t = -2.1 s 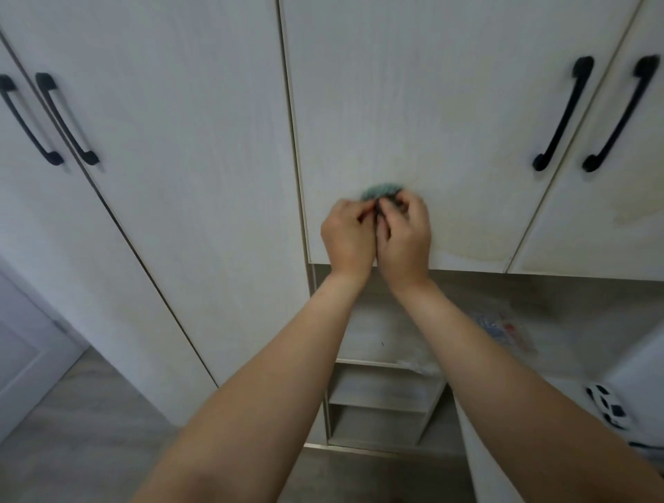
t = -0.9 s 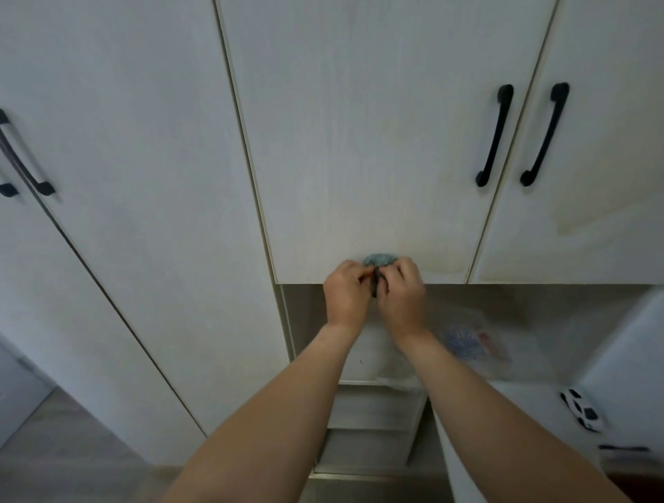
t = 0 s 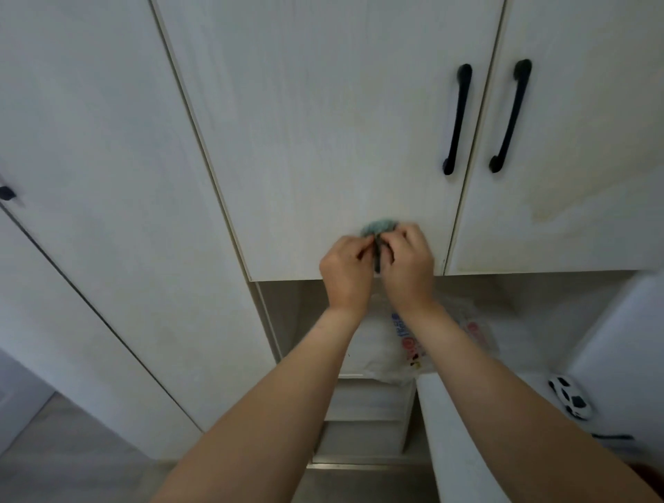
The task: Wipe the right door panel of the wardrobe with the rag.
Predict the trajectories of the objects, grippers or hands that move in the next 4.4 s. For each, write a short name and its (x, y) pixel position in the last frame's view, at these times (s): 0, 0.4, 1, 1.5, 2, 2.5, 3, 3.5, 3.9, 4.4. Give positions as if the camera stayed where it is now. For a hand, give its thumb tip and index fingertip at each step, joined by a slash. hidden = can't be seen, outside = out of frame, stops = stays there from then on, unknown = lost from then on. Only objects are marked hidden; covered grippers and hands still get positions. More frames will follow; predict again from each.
green rag: (379, 233) (399, 253) (427, 239) (450, 212) (446, 220) (469, 267) (637, 104) outside hidden hidden
left hand: (370, 247)/(373, 241) (390, 264)/(394, 261) (414, 249)/(419, 247) (435, 221)/(441, 215) (432, 231)/(437, 223) (449, 269)/(453, 243) (621, 95)/(615, 68) outside unknown
right hand: (385, 240)/(382, 238) (408, 261)/(404, 262) (435, 247)/(432, 249) (462, 218)/(458, 218) (455, 230)/(453, 224) (485, 266)/(483, 249) (660, 117)/(652, 89) outside unknown

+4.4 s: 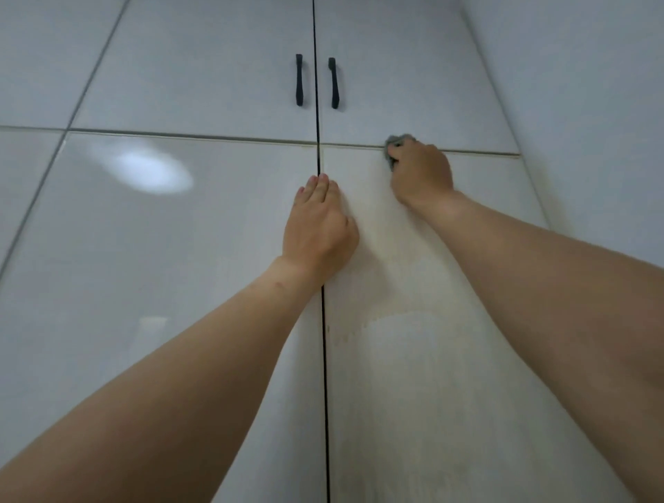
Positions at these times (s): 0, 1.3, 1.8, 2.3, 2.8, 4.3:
green rag: (396, 148) (475, 178) (344, 161) (351, 216) (377, 232) (356, 280)
left hand: (337, 215)/(327, 179) (345, 218)/(328, 177) (296, 237)/(288, 187) (297, 236)/(294, 194) (327, 245)/(321, 208) (301, 271)/(298, 229)
right hand: (404, 166)/(391, 155) (483, 195)/(473, 171) (350, 166)/(340, 149) (359, 223)/(351, 208) (379, 241)/(374, 228) (377, 298)/(360, 259)

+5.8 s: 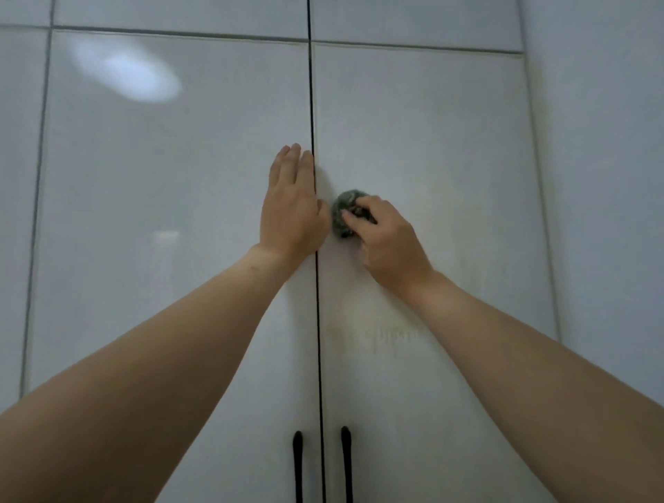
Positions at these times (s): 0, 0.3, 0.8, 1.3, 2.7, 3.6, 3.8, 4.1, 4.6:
green rag: (351, 213) (430, 198) (463, 207) (444, 218) (450, 258) (404, 322) (339, 310) (347, 378) (510, 305)
left hand: (308, 200)/(301, 156) (358, 209)/(327, 173) (361, 212)/(329, 172) (318, 220)/(310, 171) (360, 300)/(330, 255) (302, 326)/(306, 278) (297, 331)/(304, 292) (301, 343)/(306, 293) (395, 356)/(395, 302)
right hand: (361, 231)/(350, 215) (414, 218)/(425, 202) (471, 219)/(464, 209) (446, 233)/(442, 223) (456, 273)/(449, 257) (409, 336)/(403, 324) (345, 320)/(344, 312) (359, 388)/(351, 383) (513, 319)/(509, 305)

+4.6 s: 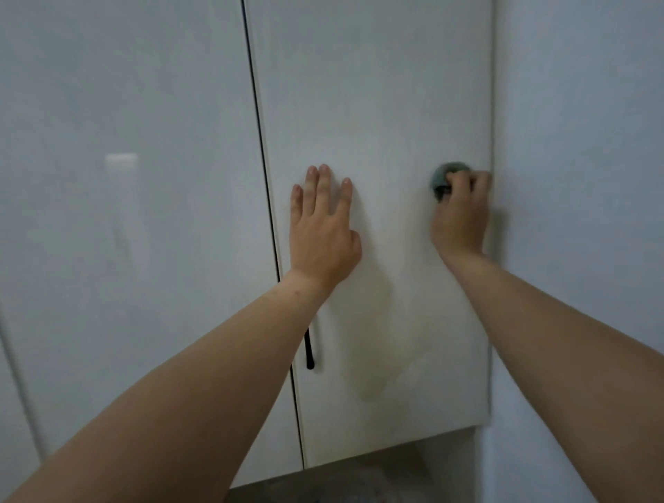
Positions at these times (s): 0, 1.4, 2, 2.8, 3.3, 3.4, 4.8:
green rag: (448, 179) (356, 258) (479, 246) (310, 286) (396, 300) (355, 322) (277, 311)
left hand: (342, 229)/(342, 182) (318, 281)/(312, 230) (331, 282)/(319, 225) (292, 300)/(273, 253) (333, 341)/(312, 287) (345, 333)/(315, 285) (217, 358)/(202, 302)
right hand: (450, 191)/(448, 180) (362, 270)/(358, 256) (481, 258)/(483, 247) (318, 292)/(313, 285) (398, 310)/(396, 300) (361, 331)/(359, 320) (284, 328)/(280, 328)

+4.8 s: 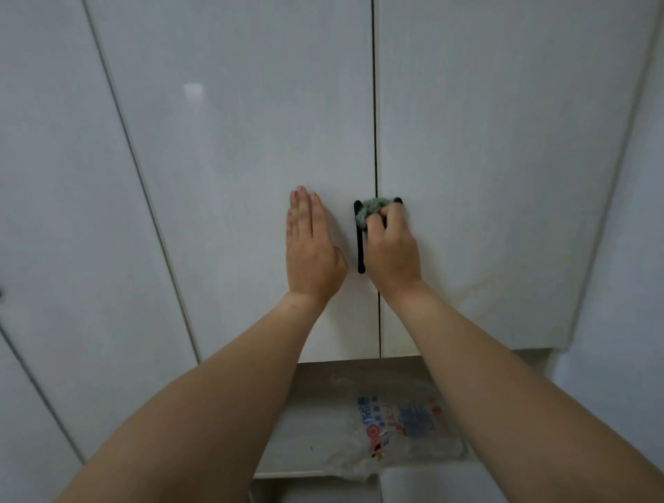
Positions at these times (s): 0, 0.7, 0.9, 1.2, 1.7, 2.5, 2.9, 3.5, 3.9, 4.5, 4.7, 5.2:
green rag: (373, 212) (419, 278) (516, 263) (510, 256) (504, 265) (391, 351) (416, 315) (438, 327) (476, 274) (501, 280) (492, 346) (534, 273)
left hand: (320, 247)/(308, 196) (409, 283)/(400, 237) (417, 293)/(400, 234) (436, 285)/(404, 233) (419, 284)/(406, 234) (376, 359)/(383, 361) (404, 330)/(411, 331) (426, 342)/(433, 341) (467, 285)/(469, 277) (487, 293)/(494, 291) (479, 351)/(489, 353) (520, 282)/(530, 275)
right hand: (379, 227)/(375, 227) (422, 284)/(421, 277) (519, 275)/(522, 264) (514, 261)/(510, 253) (515, 277)/(510, 270) (393, 357)/(393, 354) (423, 323)/(419, 320) (448, 343)/(444, 344) (491, 284)/(481, 272) (509, 291)/(505, 288) (501, 355)/(495, 352) (546, 287)/(539, 283)

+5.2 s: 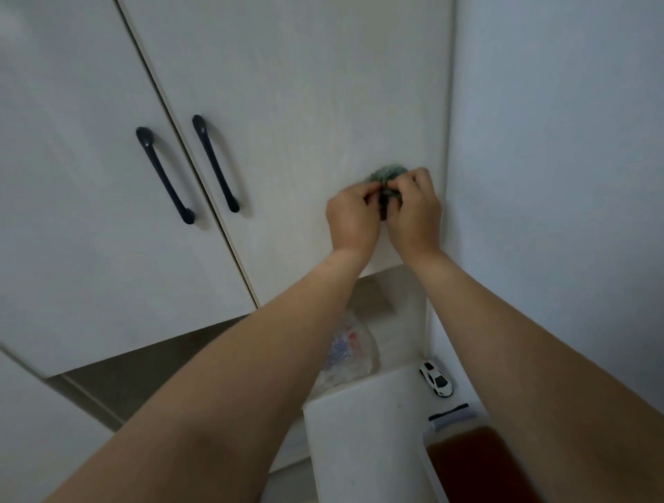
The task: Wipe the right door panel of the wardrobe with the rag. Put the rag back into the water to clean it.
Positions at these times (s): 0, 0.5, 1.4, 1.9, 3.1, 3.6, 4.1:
green rag: (386, 184) (417, 156) (420, 257) (385, 343) outside outside outside
left hand: (373, 196)/(383, 187) (403, 171)/(405, 158) (410, 264)/(420, 258) (365, 296)/(374, 296) (462, 475)/(458, 478) (520, 476)/(540, 470) outside/(524, 496)
right hand: (400, 197)/(393, 194) (424, 170)/(423, 153) (432, 262)/(428, 248) (399, 379)/(394, 360) outside outside/(542, 498) outside

